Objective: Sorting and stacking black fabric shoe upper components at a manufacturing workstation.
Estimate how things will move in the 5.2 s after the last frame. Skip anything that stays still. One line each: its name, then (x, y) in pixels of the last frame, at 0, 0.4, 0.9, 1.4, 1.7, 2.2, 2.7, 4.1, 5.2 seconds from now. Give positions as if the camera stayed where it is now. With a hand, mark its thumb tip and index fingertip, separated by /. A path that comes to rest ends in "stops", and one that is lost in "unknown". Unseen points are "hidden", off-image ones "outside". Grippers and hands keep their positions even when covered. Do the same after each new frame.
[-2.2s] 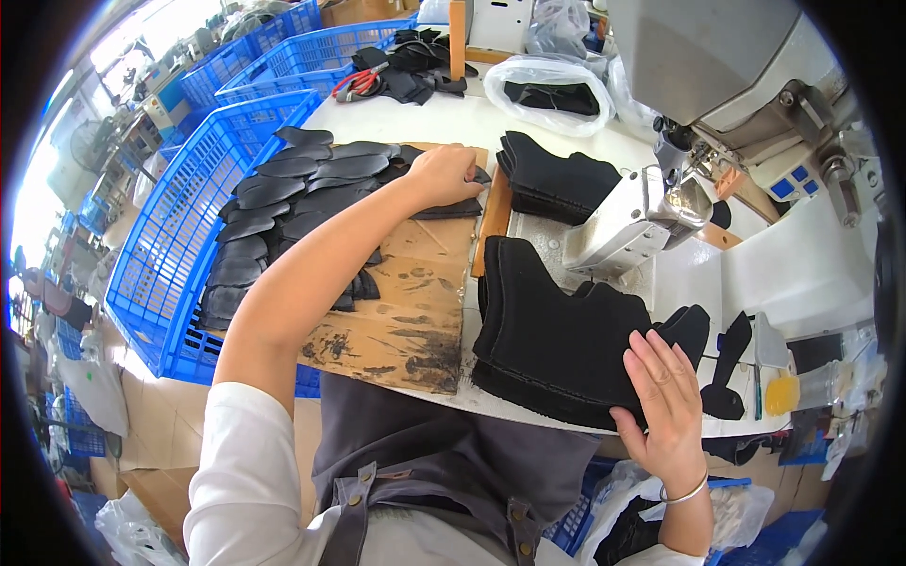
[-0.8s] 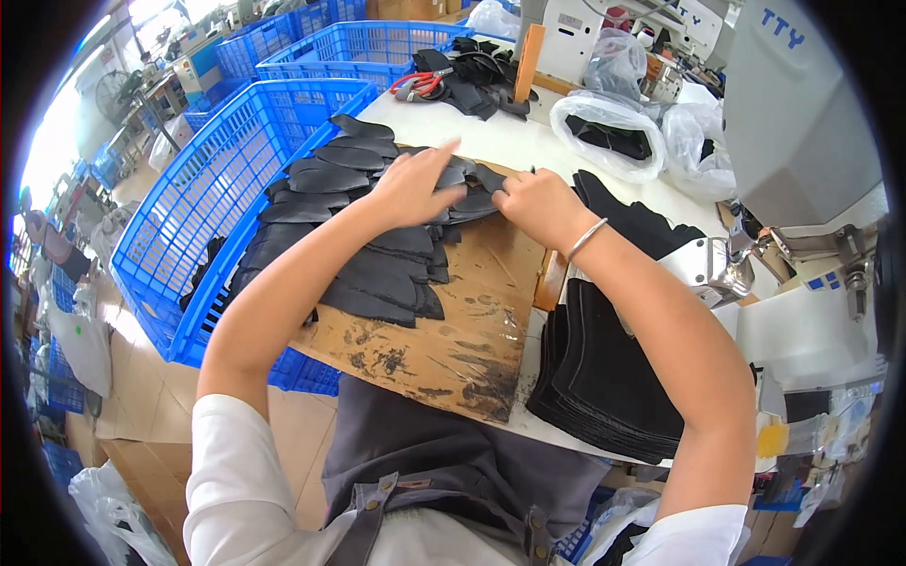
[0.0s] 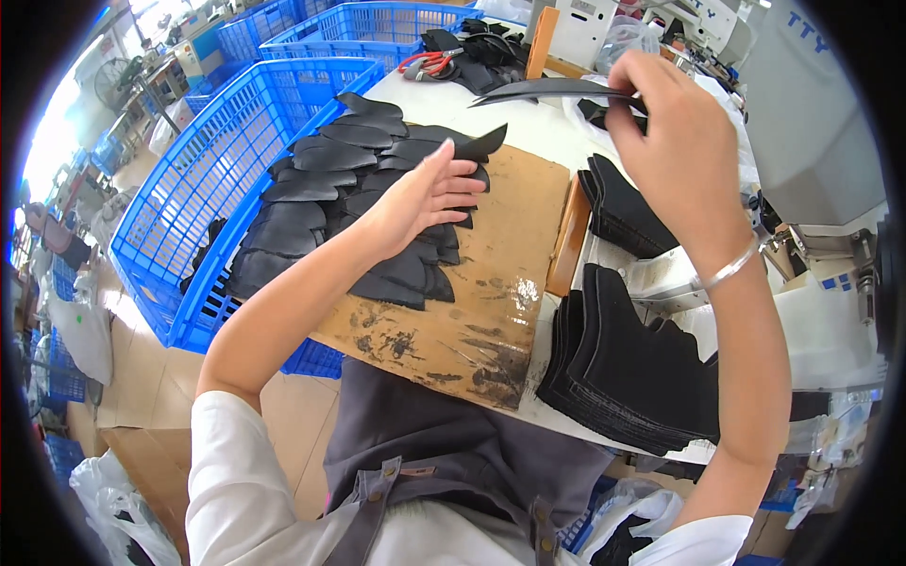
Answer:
dark grey oval fabric piece: hidden hidden hidden (518, 102) (586, 90) (493, 223) (472, 314) (672, 392) (665, 403)
dark grey oval fabric piece: hidden hidden hidden hidden hidden (529, 218) (466, 336) (500, 328) (500, 328)
dark grey oval fabric piece: hidden hidden hidden hidden hidden (554, 249) (479, 353) (516, 365) (516, 365)
dark grey oval fabric piece: (555, 88) (467, 320) (517, 377) stops
left hand: (457, 157)/(468, 168) (455, 138)/(468, 159) (471, 207)/(464, 196) (431, 196)/(427, 141) (433, 187)/(426, 162) (506, 212)/(517, 213) (474, 325)/(473, 317) (659, 408)/(633, 384) (639, 413)/(625, 372)
right hand: (621, 102)/(622, 88) (517, 316)/(509, 296) (467, 151)/(474, 125) (522, 117)/(533, 115) (576, 103)/(580, 110) (543, 308)/(528, 313) (445, 413)/(436, 387) (694, 410)/(708, 401) (665, 435)/(684, 389)

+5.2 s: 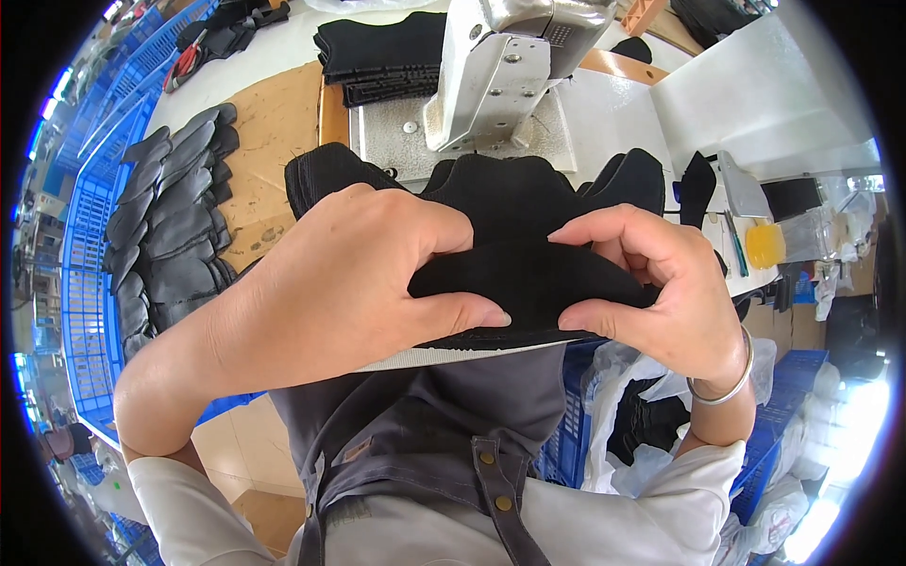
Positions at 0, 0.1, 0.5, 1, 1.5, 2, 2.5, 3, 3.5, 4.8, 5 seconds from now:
dark grey oval fabric piece: (531, 283) (531, 284) (531, 277) (507, 276) (504, 281) (536, 265) (547, 268) (549, 272) (546, 272) (558, 263) (390, 238)
black fabric shoe upper: (503, 212) (503, 212) (503, 212) (503, 212) (503, 212) (503, 212) (503, 212) (503, 212) (503, 212) (533, 228) (416, 182)
left hand: (488, 317)/(401, 277) (488, 317)/(401, 277) (482, 313)/(401, 278) (444, 300)/(382, 285) (429, 324)/(382, 297) (485, 385)/(510, 266) (470, 335)/(539, 288) (468, 327)/(550, 292) (463, 328)/(539, 300) (528, 332)/(493, 181) (241, 266)/(292, 126)
right hand: (567, 325)/(566, 243) (568, 328)/(564, 243) (551, 327)/(545, 229) (552, 316)/(540, 195) (552, 319)/(543, 196) (555, 288)/(568, 208) (596, 265)/(587, 221) (603, 265)/(597, 222) (602, 267)/(595, 232) (572, 329)/(547, 205) (559, 371)/(557, 201)

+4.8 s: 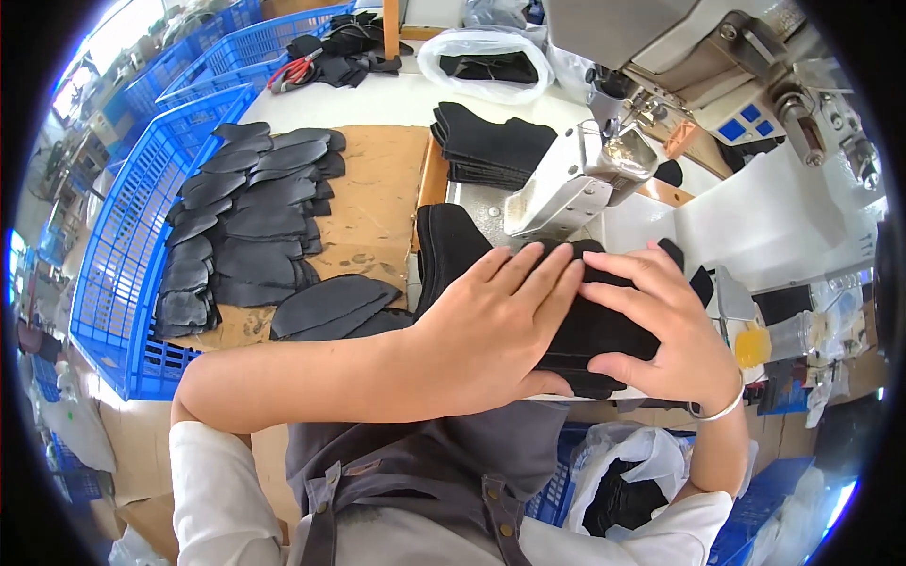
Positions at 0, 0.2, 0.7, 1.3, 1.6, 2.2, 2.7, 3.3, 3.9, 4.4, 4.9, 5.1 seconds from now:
dark grey oval fabric piece: (587, 328) (504, 285) hidden hidden hidden hidden hidden hidden hidden hidden hidden hidden
dark grey oval fabric piece: (328, 301) (328, 301) (328, 301) (324, 317) (320, 320) (184, 264) (246, 356) (566, 333) (551, 328) (551, 331) (534, 329) (528, 325)
black fabric shoe upper: (573, 304) (515, 256) (509, 147) (495, 138) stops
left hand: (558, 374)/(557, 267) (387, 272)/(460, 196) (516, 156)/(524, 112) (367, 300)/(367, 277) (362, 301)/(363, 275) (128, 225)/(134, 220) (111, 360)/(193, 345) (535, 345)/(510, 327) (525, 353)/(505, 309) (523, 348)/(508, 307) (495, 329)/(456, 304) (498, 329)/(458, 305)
right hand: (589, 376)/(588, 289) (581, 394)/(598, 286) (539, 391)/(533, 341) (343, 401)/(338, 343) (341, 393)/(329, 330) (336, 355)/(334, 297) (338, 384)/(315, 303) (575, 350)/(578, 328) (559, 361)/(572, 318) (557, 366)/(572, 321) (549, 370)/(577, 318) (549, 366)/(578, 317)

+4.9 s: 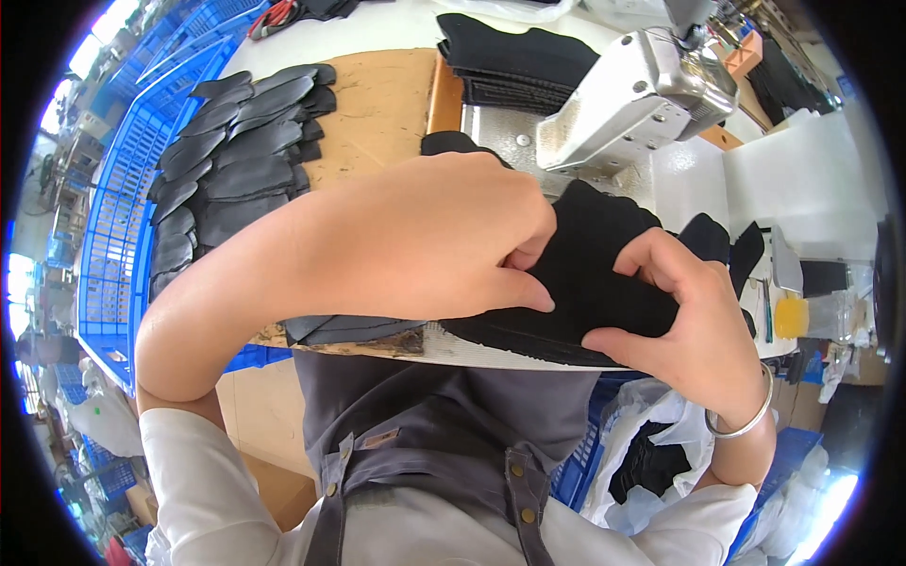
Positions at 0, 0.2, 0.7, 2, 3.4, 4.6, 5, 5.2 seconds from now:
dark grey oval fabric piece: (587, 300) (584, 295) (577, 300) (624, 300) hidden hidden hidden hidden
dark grey oval fabric piece: (314, 325) (314, 325) (314, 325) (314, 325) (314, 325) (232, 378) (626, 313) (640, 293)
black fabric shoe upper: (587, 248) (587, 248) (587, 248) (587, 248) (531, 62) (525, 48) stops
left hand: (533, 295)/(482, 261) (537, 295)/(485, 262) (497, 306)/(529, 238) (550, 378)/(627, 301) (527, 75)/(532, 38) unknown
right hand: (597, 345)/(634, 281) (597, 340)/(635, 280) (598, 336)/(631, 278) (633, 365)/(650, 290) (582, 365)/(582, 337) (408, 358)/(388, 286) (611, 354)/(624, 328) (634, 322)/(645, 293)

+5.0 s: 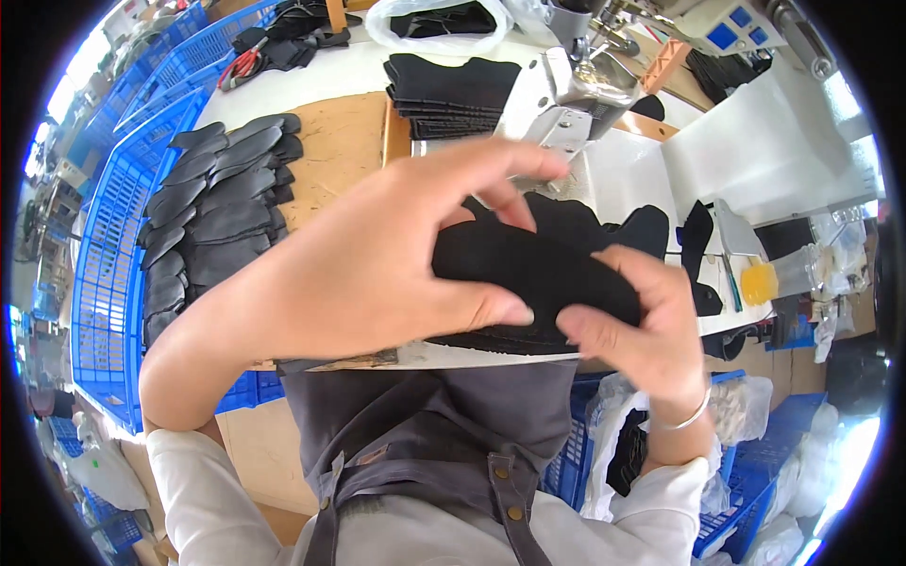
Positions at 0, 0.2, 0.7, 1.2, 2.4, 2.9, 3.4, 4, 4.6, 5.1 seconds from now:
dark grey oval fabric piece: (535, 280) (561, 274) (557, 285) (560, 288) (546, 288) (563, 292) (562, 293) (557, 291) (540, 262) hidden
black fabric shoe upper: (566, 226) (566, 226) (566, 226) (566, 226) (566, 226) (566, 226) (566, 226) (566, 226) (529, 235) (479, 84)
left hand: (517, 318)/(550, 193) (537, 295)/(502, 262) (537, 308)/(492, 266) (537, 307)/(503, 258) (502, 291)/(461, 265) (491, 378)/(544, 300) (493, 347)/(552, 318) (495, 372)/(558, 304) (428, 264)/(467, 199) (458, 87)/(453, 62)
right hand: (550, 329)/(561, 306) (575, 303)/(585, 278) (575, 313)/(592, 283) (578, 316)/(591, 283) (569, 325)/(602, 283) (602, 299)/(631, 290) (610, 296)/(633, 296) (586, 333)/(595, 256) (624, 298)/(639, 255) (569, 332)/(560, 303)

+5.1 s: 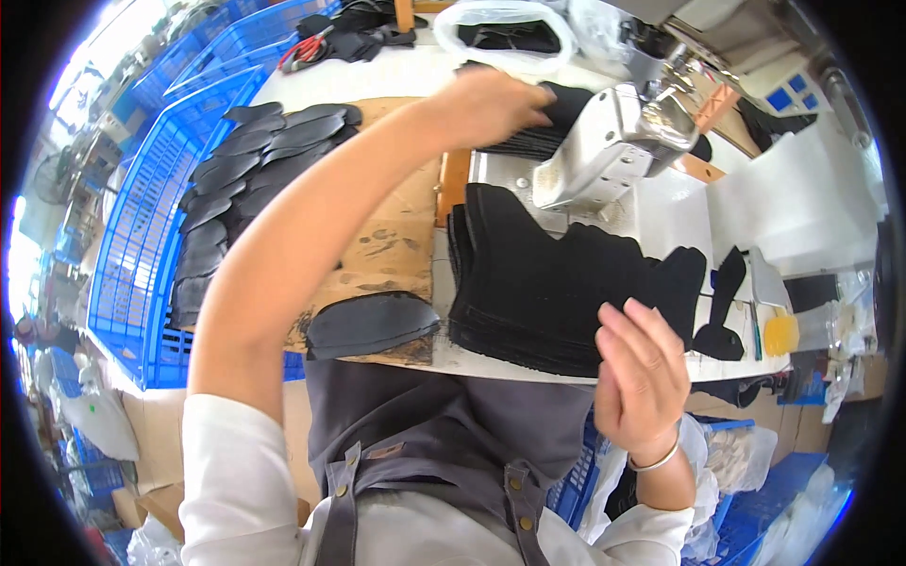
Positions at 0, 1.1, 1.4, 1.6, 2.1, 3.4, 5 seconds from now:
dark grey oval fabric piece: (371, 321) (224, 230) (242, 295) (413, 406) (603, 308) (623, 319) (628, 322)
dark grey oval fabric piece: hidden (394, 324) (371, 323) (374, 324) (382, 328) stops
black fabric shoe upper: (552, 106) (531, 98) stops
left hand: (532, 106)/(528, 80) (159, 210)/(172, 200) (159, 266)/(208, 257) (348, 459)/(358, 373) (576, 318)/(551, 285) (587, 336)/(579, 286) (548, 388)/(613, 323)
right hand: (606, 359)/(603, 329) (426, 364)/(417, 326) (416, 353)/(406, 305) (428, 416)/(437, 333) (618, 322)/(631, 314) (626, 345)/(650, 316) (652, 329)/(678, 333)

